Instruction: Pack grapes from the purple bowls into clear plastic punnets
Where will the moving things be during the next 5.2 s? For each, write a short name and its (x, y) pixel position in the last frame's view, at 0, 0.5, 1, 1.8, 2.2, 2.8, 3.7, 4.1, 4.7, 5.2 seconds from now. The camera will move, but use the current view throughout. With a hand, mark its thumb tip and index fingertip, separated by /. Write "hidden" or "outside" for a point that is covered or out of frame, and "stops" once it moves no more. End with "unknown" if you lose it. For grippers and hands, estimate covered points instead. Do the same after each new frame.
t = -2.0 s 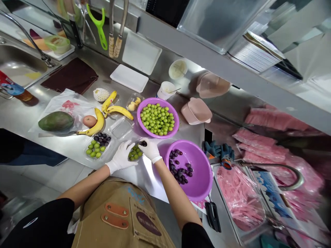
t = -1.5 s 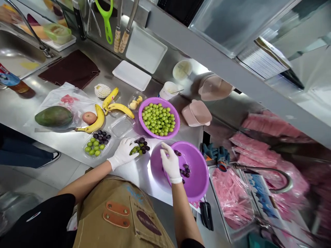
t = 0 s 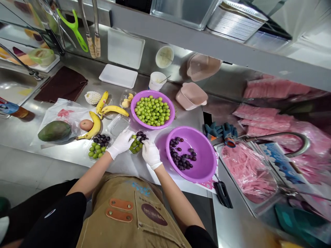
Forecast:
clear plastic punnet: (138, 143) (138, 143) (136, 144) (136, 143) (121, 149) (113, 157) stops
clear plastic punnet: (118, 125) (118, 125) (118, 125) (118, 125) (118, 125) (118, 125) (120, 125) (137, 135) (143, 145) (141, 145)
handful of dark grapes: (141, 136) (141, 136) (141, 136) (141, 136) (124, 144) (117, 150) stops
left hand: (133, 138)/(136, 136) (137, 140)/(142, 139) (125, 143)/(126, 140) (124, 145)/(127, 144) (119, 156)/(118, 159) (116, 132)/(118, 129) (114, 133)/(117, 134) (131, 143)/(130, 147) (147, 163)/(145, 157) (147, 164)/(145, 158)
right hand: (144, 145)/(142, 141) (148, 142)/(145, 139) (146, 141)/(144, 137) (150, 140)/(148, 137) (135, 147)/(131, 143) (123, 135)/(121, 132) (127, 124)/(125, 122) (174, 141)/(173, 138) (143, 120)/(142, 109) (139, 116)/(139, 108)

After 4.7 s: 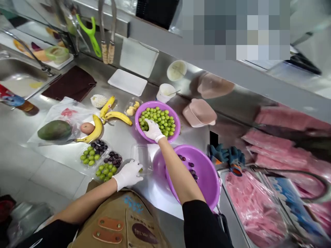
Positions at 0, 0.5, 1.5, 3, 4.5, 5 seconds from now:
handful of green grapes: (147, 125) (147, 121) (137, 158) (142, 169) stops
few green grapes: hidden hidden hidden (160, 126) (158, 151) (144, 155)
left hand: (142, 178)/(141, 171) (142, 179)/(141, 172) (133, 168)/(133, 157) (142, 167)/(145, 155) (141, 164)/(146, 159) (130, 160)/(136, 158)
right hand: (144, 131)/(145, 119) (141, 126)/(143, 117) (137, 162)/(132, 156) (154, 126)/(158, 123) (153, 149)/(152, 152) (140, 160)/(142, 156)

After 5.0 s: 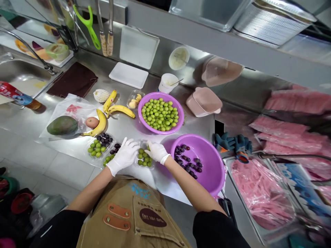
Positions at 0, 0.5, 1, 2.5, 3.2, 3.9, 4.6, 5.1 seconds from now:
few green grapes: (148, 147) (162, 115) hidden hidden hidden hidden hidden hidden
handful of dark grapes: hidden hidden (178, 155) (148, 151) (150, 151) (151, 151) (152, 151) (153, 152)
left hand: (135, 151)/(140, 149) (150, 174)/(153, 154) (149, 177)/(155, 160) (143, 159)/(144, 157) (145, 151)/(146, 149) (144, 150)/(148, 148) (154, 158)/(155, 158) (154, 157)/(154, 158)
right hand: (145, 151)/(146, 147) (165, 115)/(163, 112) (174, 170)/(171, 153) (152, 153)/(146, 148) (154, 159)/(153, 157) (153, 162)/(153, 156) (162, 172)/(156, 170) (161, 171)/(156, 171)

